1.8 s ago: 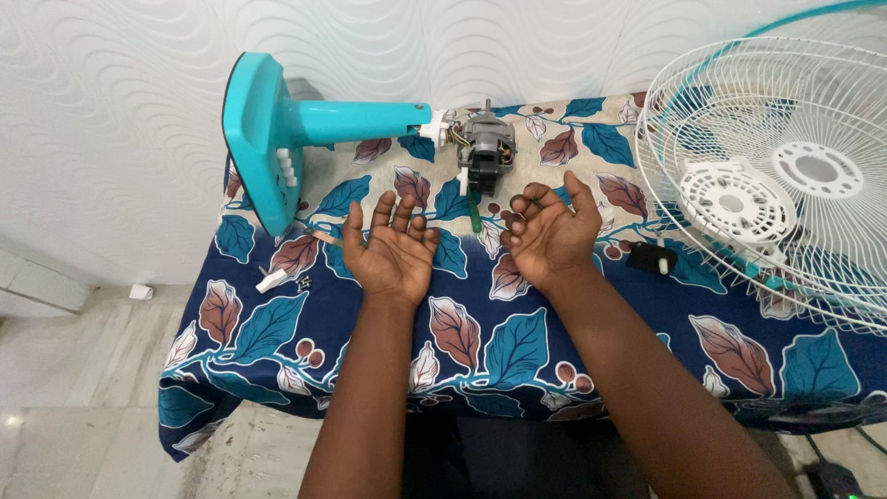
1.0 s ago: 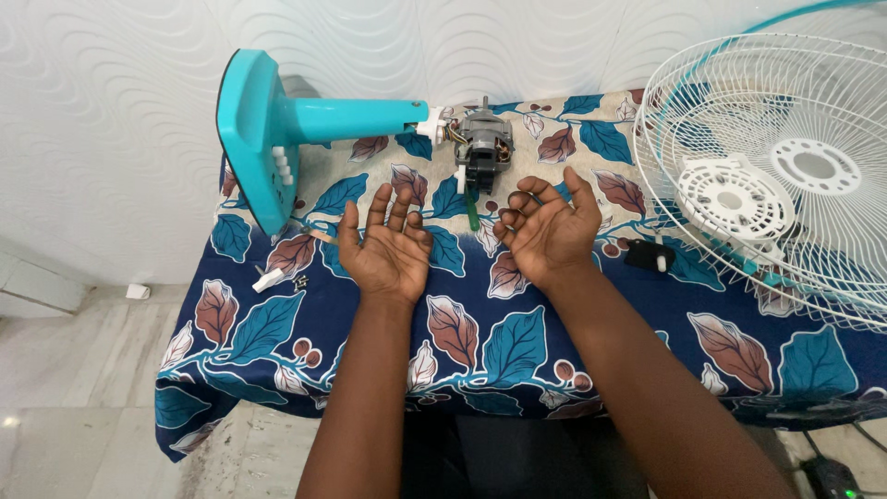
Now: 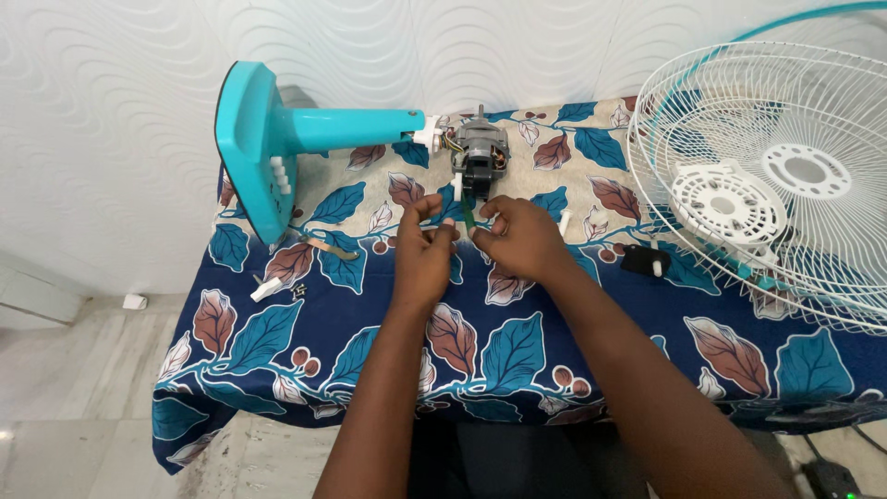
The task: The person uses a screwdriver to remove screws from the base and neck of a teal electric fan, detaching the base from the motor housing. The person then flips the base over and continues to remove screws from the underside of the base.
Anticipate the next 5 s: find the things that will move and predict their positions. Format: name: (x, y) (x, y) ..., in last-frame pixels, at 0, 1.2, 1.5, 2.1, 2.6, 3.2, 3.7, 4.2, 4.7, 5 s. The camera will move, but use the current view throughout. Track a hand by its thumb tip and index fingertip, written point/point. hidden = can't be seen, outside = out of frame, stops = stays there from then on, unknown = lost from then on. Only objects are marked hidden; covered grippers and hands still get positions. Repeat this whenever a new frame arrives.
green-handled screwdriver: (468, 218) (506, 209) (520, 216) (511, 218) (524, 207) (525, 211) (503, 232) (525, 210) (526, 213) (515, 215)
left hand: (451, 222)/(440, 199) (452, 221)/(436, 192) (452, 202)/(446, 177) (455, 209)/(449, 189) (469, 213)/(471, 191) (482, 216)/(469, 184) (480, 217)/(448, 174) (481, 215)/(443, 176) (450, 205)/(445, 182) (457, 210)/(452, 182)
right hand: (474, 237)/(485, 215) (522, 188)/(515, 176) (503, 197)/(502, 188) (481, 199)/(495, 185) (499, 189)/(511, 183) (500, 194)/(501, 184) (484, 240)/(476, 200) (501, 193)/(497, 191) (492, 201)/(491, 189) (479, 207)/(490, 197)

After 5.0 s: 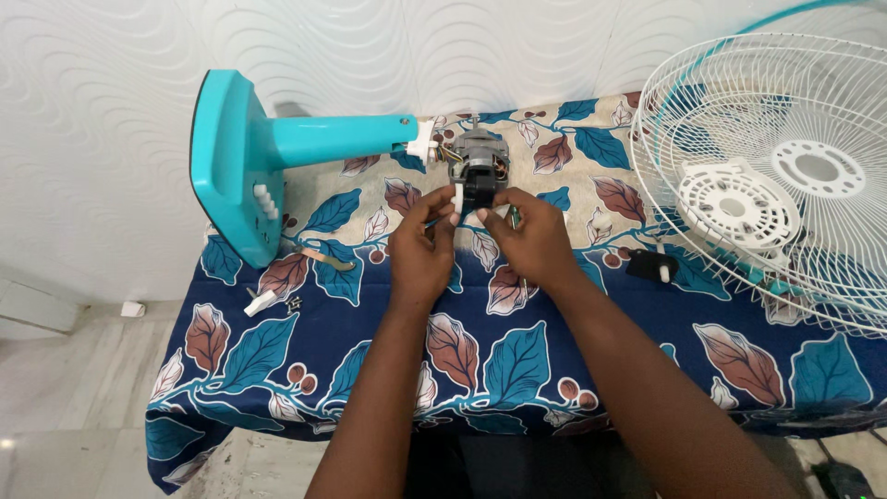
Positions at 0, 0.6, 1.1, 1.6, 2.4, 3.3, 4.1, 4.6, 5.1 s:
teal fan base with neck: (269, 148) (273, 148) (273, 148) (273, 148) (273, 148) (253, 100) (254, 123) (267, 134) (287, 182)
grey fan motor with black gearbox: (478, 164) (478, 163) (479, 166) (479, 164) (482, 168) (499, 170) (483, 164) (489, 167) (496, 163)
green-handled screwdriver: (516, 223) (517, 220) (515, 220) (514, 219) (518, 219) (559, 205) (531, 208) (535, 206) (540, 205)
left hand: (457, 218)/(451, 189) (398, 233)/(395, 217) (340, 266)/(325, 245) (359, 188)/(344, 165) (367, 136)/(377, 146) (390, 92)/(366, 93) (343, 112)/(357, 118) (359, 128)/(368, 127) (378, 183)/(367, 168)
right hand: (480, 215)/(490, 204) (480, 213)/(494, 202) (480, 216)/(493, 207) (478, 210)/(489, 210) (479, 223)/(492, 211) (531, 178)/(528, 164) (496, 195)/(517, 200) (499, 194)/(525, 199) (504, 194)/(526, 197)

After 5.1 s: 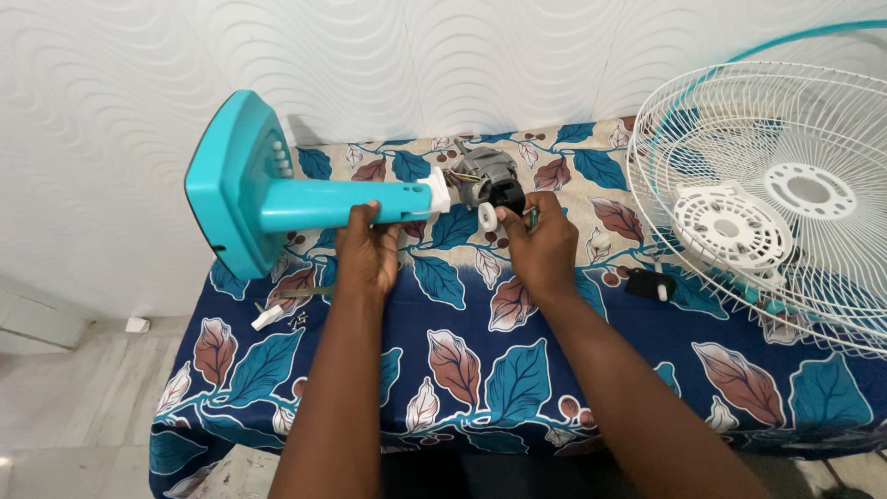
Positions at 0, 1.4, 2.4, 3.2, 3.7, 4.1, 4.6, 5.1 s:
green-handled screwdriver: (534, 219) (463, 207) (469, 216) (470, 213) (463, 217) (463, 216) (462, 221) (463, 225)
left hand: (373, 199)/(363, 184) (404, 224)/(388, 194) (399, 221)/(384, 195) (398, 211)/(395, 204) (380, 195)/(396, 205) (401, 206)/(404, 209) (404, 212)/(401, 206) (408, 217)/(402, 208)
right hand: (497, 208)/(520, 211) (447, 207)/(452, 199) (454, 217)/(469, 207) (455, 210)/(481, 216) (450, 216)/(472, 217) (451, 220)/(468, 216) (453, 227)/(461, 221) (448, 226)/(462, 220)

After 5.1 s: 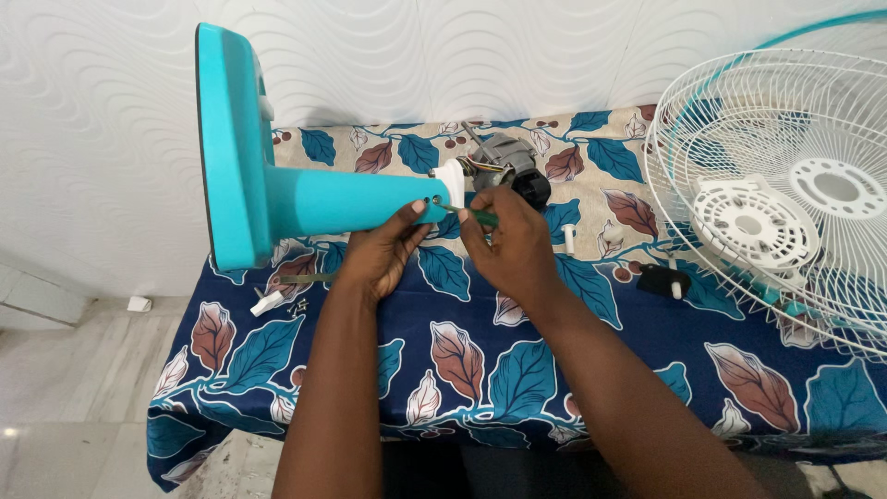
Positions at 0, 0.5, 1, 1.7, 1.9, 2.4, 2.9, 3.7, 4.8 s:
right hand: (461, 215)/(476, 209) (463, 206)/(478, 206) (460, 206)/(471, 200) (464, 207)/(479, 199) (458, 215)/(467, 207) (458, 211)/(472, 203) (464, 199)/(478, 207) (469, 199)/(485, 209) (470, 211)/(487, 210)

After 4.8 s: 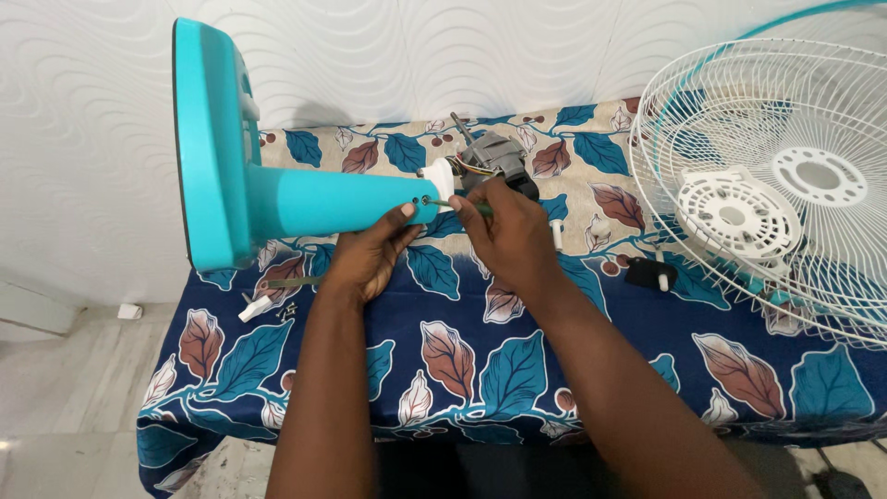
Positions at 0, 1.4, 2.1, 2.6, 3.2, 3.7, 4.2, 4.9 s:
green-handled screwdriver: (470, 207) (456, 211) (461, 201) (458, 201) (456, 193) stops
right hand: (456, 209)/(474, 208) (449, 218)/(455, 208) (446, 209)/(458, 184) (445, 206)/(453, 180) (456, 199)/(461, 168) (452, 201)/(456, 166) (455, 201)/(458, 168) (456, 201)/(464, 173)

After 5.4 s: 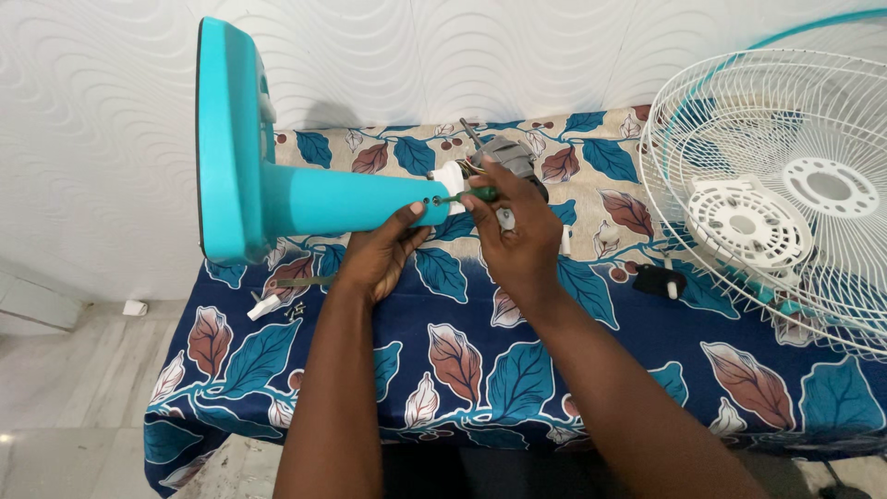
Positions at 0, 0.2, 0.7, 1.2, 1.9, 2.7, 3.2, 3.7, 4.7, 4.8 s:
green-handled screwdriver: (471, 195) (468, 197) (469, 192) (467, 195) (470, 191) (472, 200) (479, 207) (475, 208) (462, 242) (465, 238)
right hand: (465, 200)/(482, 162) (461, 204)/(473, 174) (467, 199)/(476, 165) (464, 201)/(476, 163) (473, 201)/(479, 163) (470, 212)/(478, 165) (464, 204)/(468, 189) (452, 208)/(461, 198) (448, 265)/(438, 242) (452, 252)/(443, 236)

